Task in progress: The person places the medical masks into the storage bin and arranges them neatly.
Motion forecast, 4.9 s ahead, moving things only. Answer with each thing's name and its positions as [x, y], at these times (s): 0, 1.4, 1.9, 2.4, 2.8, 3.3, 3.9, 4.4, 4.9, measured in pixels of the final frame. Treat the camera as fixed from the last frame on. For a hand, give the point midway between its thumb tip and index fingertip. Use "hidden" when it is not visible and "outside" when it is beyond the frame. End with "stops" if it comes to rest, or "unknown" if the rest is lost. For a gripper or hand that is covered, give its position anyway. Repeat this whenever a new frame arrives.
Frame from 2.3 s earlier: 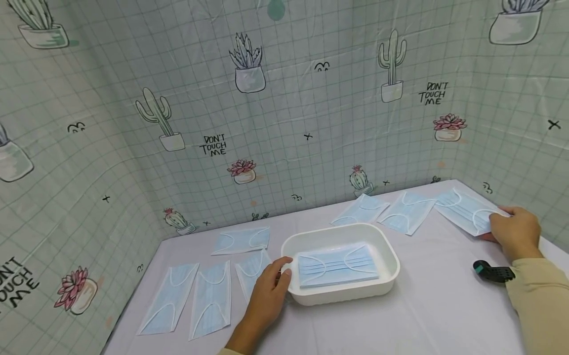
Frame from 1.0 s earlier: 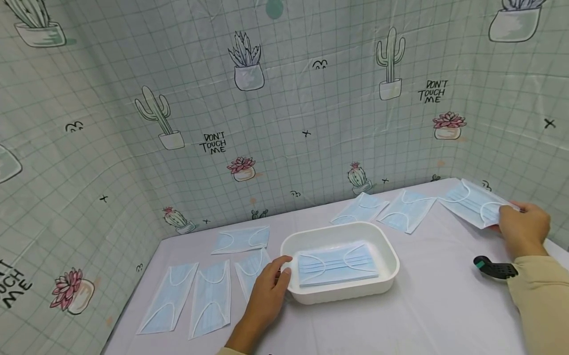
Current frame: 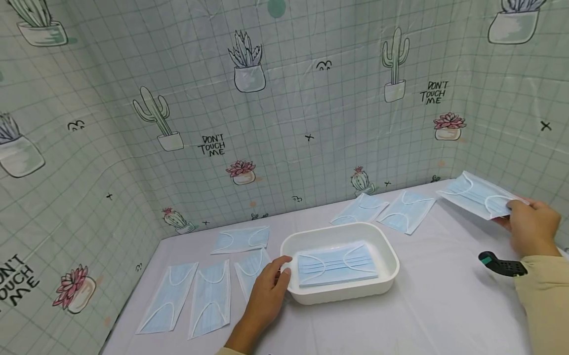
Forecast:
light blue medical mask: [477, 195] hidden hidden [424, 205] [417, 207] [407, 209] [401, 212] [379, 220] [356, 237]

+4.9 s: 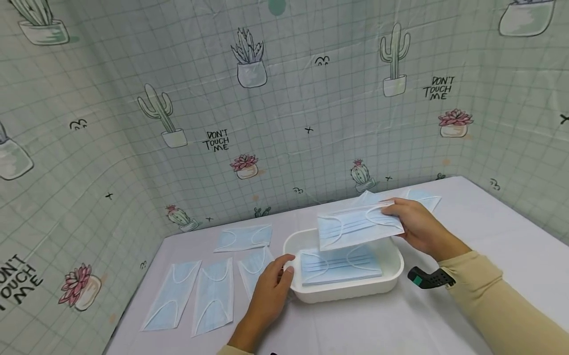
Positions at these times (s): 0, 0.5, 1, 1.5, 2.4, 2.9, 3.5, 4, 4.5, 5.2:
light blue medical mask: [359, 226] [343, 243] [335, 247] [335, 250] [335, 253] [336, 258] stops
right hand: [381, 203] [358, 217] [348, 222] [349, 223] [346, 230] [353, 236] [353, 233] [351, 223] [364, 207] [390, 197]

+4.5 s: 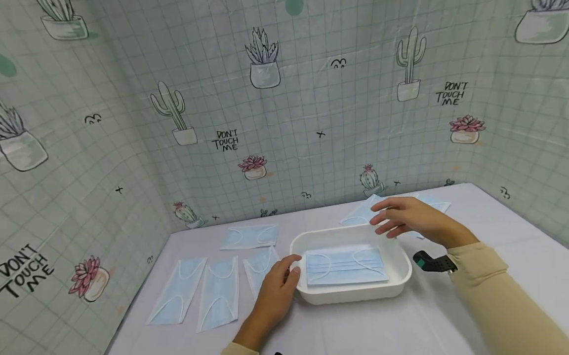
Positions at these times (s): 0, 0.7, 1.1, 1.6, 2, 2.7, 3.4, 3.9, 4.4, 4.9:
light blue medical mask: [430, 204] [430, 204] [430, 204] [430, 204] [430, 204] [425, 216] [431, 215] [438, 215] [439, 212] [446, 204]
right hand: [375, 212] [401, 202] [418, 198] [432, 207] [437, 218] [426, 226] [447, 235] [456, 231] [465, 213] [464, 209]

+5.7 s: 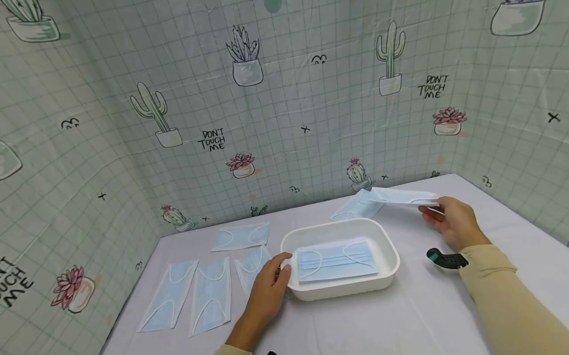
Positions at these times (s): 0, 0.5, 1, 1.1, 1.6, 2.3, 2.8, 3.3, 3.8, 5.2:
light blue medical mask: [405, 197] [403, 195] [402, 192] [402, 192] [387, 192] [370, 200] [360, 207] [351, 223] [343, 234] [331, 247]
right hand: [432, 198] [425, 193] [427, 188] [428, 188] [416, 187] [397, 193] [386, 198] [375, 210] [364, 216] [348, 225]

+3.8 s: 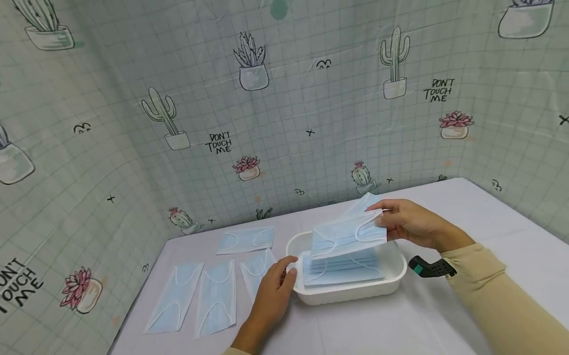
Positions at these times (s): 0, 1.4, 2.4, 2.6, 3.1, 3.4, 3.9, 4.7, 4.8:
light blue medical mask: [349, 236] [336, 249] [337, 253] [338, 254] [338, 254] [340, 256] [340, 261] stops
right hand: [369, 218] [353, 227] [354, 228] [357, 228] [356, 230] [353, 230] [352, 236] [358, 213] [362, 207]

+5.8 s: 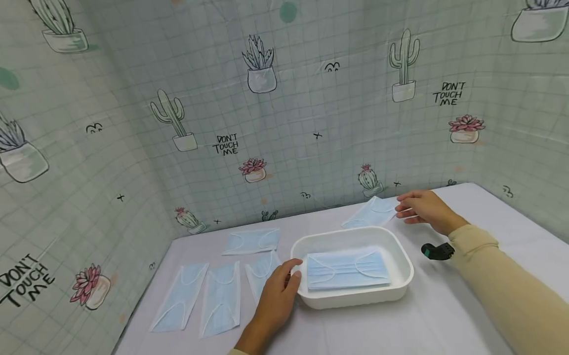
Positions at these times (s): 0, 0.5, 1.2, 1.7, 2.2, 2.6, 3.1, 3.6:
light blue medical mask: [372, 213] [372, 213] [372, 213] [372, 213] [372, 213] [372, 213] [361, 209] [364, 207]

